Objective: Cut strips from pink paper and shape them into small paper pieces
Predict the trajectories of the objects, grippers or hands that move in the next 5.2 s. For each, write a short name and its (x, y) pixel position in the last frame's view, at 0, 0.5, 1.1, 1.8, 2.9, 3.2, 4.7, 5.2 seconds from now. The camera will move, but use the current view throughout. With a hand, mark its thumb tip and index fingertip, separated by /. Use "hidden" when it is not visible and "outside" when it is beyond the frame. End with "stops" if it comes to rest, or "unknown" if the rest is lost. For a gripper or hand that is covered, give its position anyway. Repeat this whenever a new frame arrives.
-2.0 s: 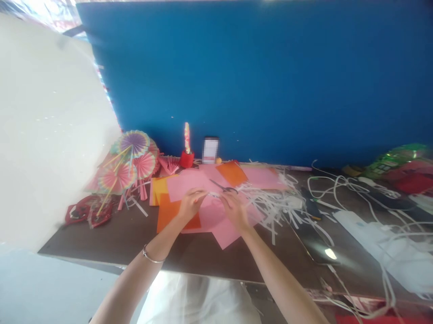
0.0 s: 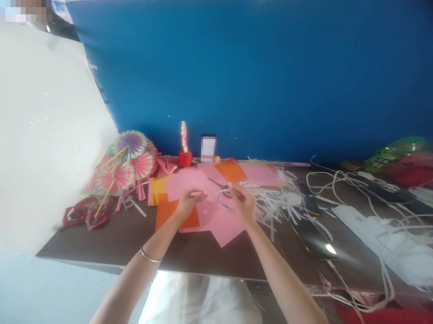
thin roll of tape: (227, 199) (221, 223) (225, 221) (230, 205) (219, 216) (219, 216) (217, 210) (220, 203)
narrow pink paper strip: (202, 195) (206, 194) (194, 186) (193, 187) (205, 193) stops
left hand: (205, 194)/(202, 192) (208, 198)/(207, 187) (192, 185)/(191, 179) (195, 184)/(191, 182) (209, 194)/(205, 189) (210, 194)/(205, 189) (206, 190)/(209, 191) (200, 187)/(204, 187)
right hand: (231, 188)/(228, 188) (218, 205)/(217, 209) (217, 205)/(216, 208) (233, 187)/(230, 194) (214, 196)/(213, 204) (213, 198)/(213, 205) (213, 198)/(210, 196) (216, 199)/(210, 197)

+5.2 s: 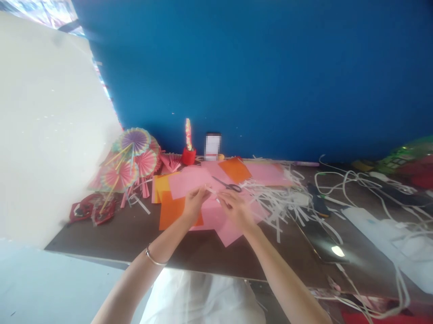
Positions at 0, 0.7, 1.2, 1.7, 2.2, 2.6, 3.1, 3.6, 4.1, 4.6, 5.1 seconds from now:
narrow pink paper strip: (211, 190) (211, 189) (212, 191) (210, 190) (208, 189) (207, 189) (206, 189) (206, 190) (203, 188) stops

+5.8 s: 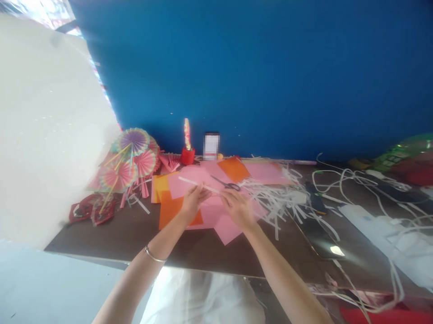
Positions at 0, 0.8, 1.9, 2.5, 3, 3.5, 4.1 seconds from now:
thin roll of tape: hidden (225, 200) (236, 191) (236, 190) (236, 195) (231, 198) (227, 199)
narrow pink paper strip: (198, 184) (192, 182) (191, 183) (183, 193) stops
narrow pink paper strip: hidden hidden hidden hidden (202, 186) (205, 187) (211, 191)
left hand: (202, 182)/(204, 183) (201, 184)/(191, 176) (194, 182)/(196, 179) (207, 195)/(212, 196) (204, 187)/(205, 189) (209, 187)/(202, 185) (213, 194)/(205, 186)
right hand: (224, 195)/(219, 195) (222, 195)/(220, 196) (241, 189)/(239, 187) (241, 186)/(239, 185) (233, 191)/(229, 188) (224, 195)/(218, 193) (219, 195)/(215, 186)

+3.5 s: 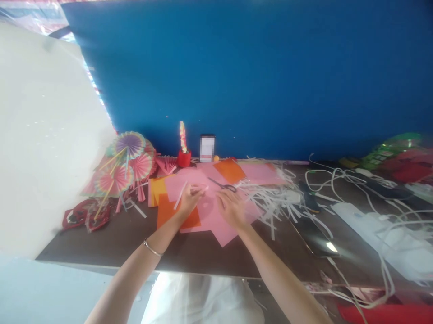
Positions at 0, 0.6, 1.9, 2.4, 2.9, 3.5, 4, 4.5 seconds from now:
thin roll of tape: (227, 200) (223, 200) (221, 202) (220, 201) (222, 200) (221, 201) (215, 202) (221, 205)
left hand: (205, 190)/(198, 187) (209, 196)/(202, 189) (211, 201)/(204, 191) (210, 196)/(200, 190) (209, 198)/(202, 190) (203, 192)/(203, 190) (207, 193)/(209, 190) (203, 190)/(204, 188)

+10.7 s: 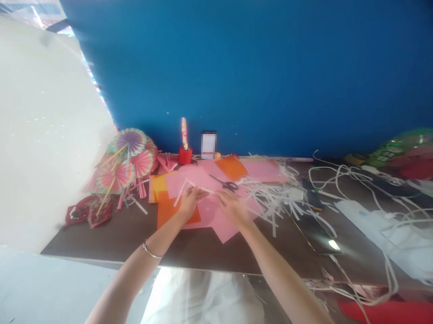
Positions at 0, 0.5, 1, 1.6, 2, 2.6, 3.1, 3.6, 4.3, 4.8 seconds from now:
thin roll of tape: hidden hidden hidden hidden hidden hidden hidden hidden (218, 197) (227, 191)
narrow pink paper strip: (201, 188) (200, 187) (199, 187) (199, 188) (199, 188) (199, 185) (202, 191) (203, 192) (199, 186) (181, 175)
left hand: (200, 184)/(200, 189) (207, 190)/(207, 190) (204, 188)/(204, 189) (209, 192)/(209, 192) (208, 189)/(208, 191) (206, 192)/(204, 183) (208, 195)/(210, 197) (209, 198)/(211, 200) (201, 184)/(204, 184) (179, 173)/(180, 172)
right hand: (218, 195)/(215, 195) (217, 197)/(212, 195) (217, 195)/(213, 192) (216, 195)/(211, 193) (217, 195)/(212, 193) (218, 194)/(215, 196) (217, 196)/(212, 196) (217, 197)/(212, 198) (227, 188)/(222, 191) (225, 188)/(230, 195)

